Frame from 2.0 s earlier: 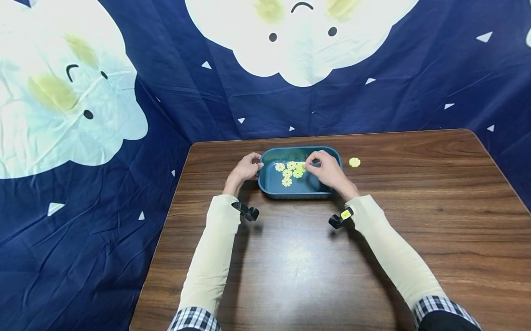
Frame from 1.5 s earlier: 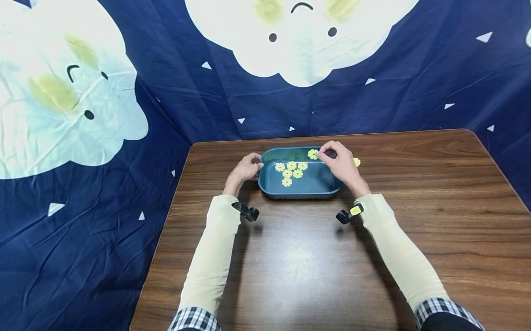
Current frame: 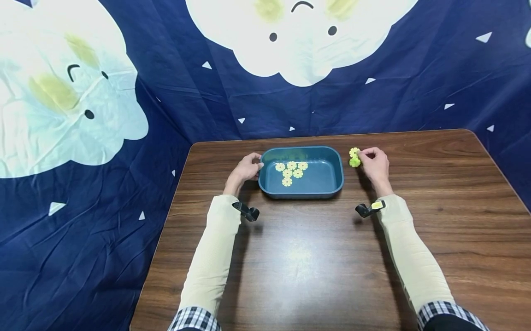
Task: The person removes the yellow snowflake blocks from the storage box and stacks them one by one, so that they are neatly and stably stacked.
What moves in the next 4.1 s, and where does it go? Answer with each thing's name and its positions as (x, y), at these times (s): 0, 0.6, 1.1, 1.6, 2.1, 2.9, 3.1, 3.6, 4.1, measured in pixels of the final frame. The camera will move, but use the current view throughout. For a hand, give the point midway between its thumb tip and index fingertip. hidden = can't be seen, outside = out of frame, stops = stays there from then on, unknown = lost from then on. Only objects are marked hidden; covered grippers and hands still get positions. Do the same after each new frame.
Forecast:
right hand: (355, 152) (355, 158) (357, 160) (357, 161) (359, 160) (352, 150) (348, 148) (332, 145) (315, 148)

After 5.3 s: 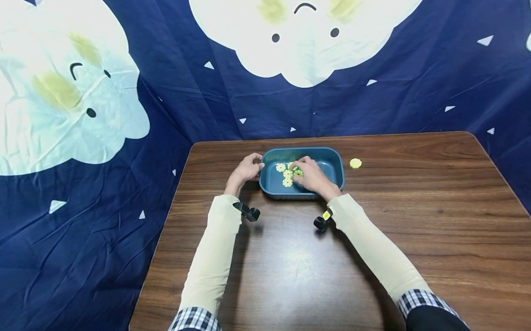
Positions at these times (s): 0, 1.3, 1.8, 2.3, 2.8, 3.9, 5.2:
yellow snowflake block: (287, 182) (292, 182) (291, 180) (295, 172) (302, 162) (335, 145) (358, 158)
right hand: (283, 174) (285, 182) (285, 179) (288, 170) (298, 159) (333, 141) (358, 156)

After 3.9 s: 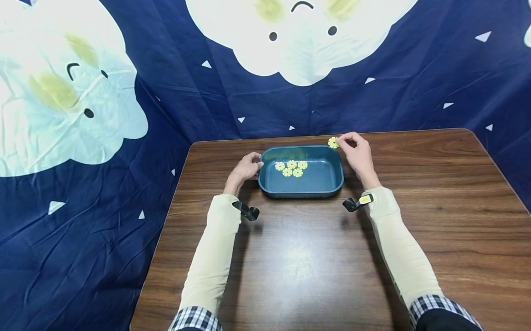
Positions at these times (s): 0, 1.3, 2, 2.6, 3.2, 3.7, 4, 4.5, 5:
yellow snowflake block: (334, 143) (357, 155) (354, 160) stops
right hand: (332, 139) (357, 153) (356, 157) (356, 158) (356, 157) (363, 153) (359, 149) (342, 142) (323, 144)

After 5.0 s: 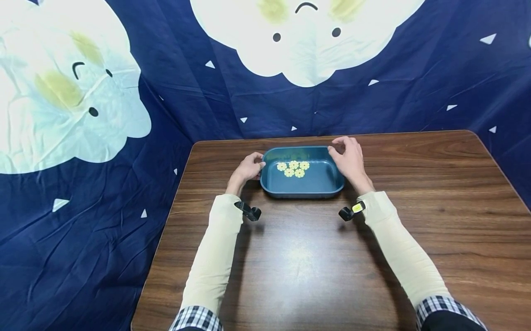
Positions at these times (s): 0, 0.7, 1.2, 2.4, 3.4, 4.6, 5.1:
yellow snowflake block: (300, 173) (300, 173) (300, 173) (303, 176) (302, 169) (333, 146) (347, 147)
right hand: (325, 144) (304, 155) (296, 163) (297, 176) (299, 166) (332, 145) (346, 147)

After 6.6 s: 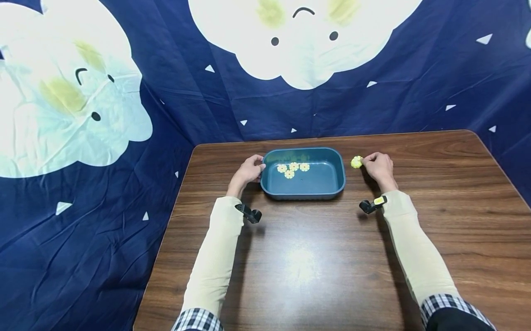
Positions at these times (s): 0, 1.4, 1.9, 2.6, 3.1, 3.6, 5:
right hand: (359, 160) (364, 157) (359, 151) (332, 146) (315, 149) (305, 157) (302, 173)

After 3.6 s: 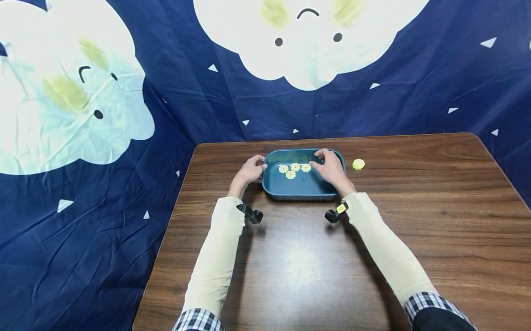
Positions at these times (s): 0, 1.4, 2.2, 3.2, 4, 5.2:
yellow snowflake block: (306, 167) (308, 175) (309, 161) (336, 148) (356, 153) (359, 163)
right hand: (307, 158) (303, 175) (306, 159) (335, 145) (356, 151) (361, 160)

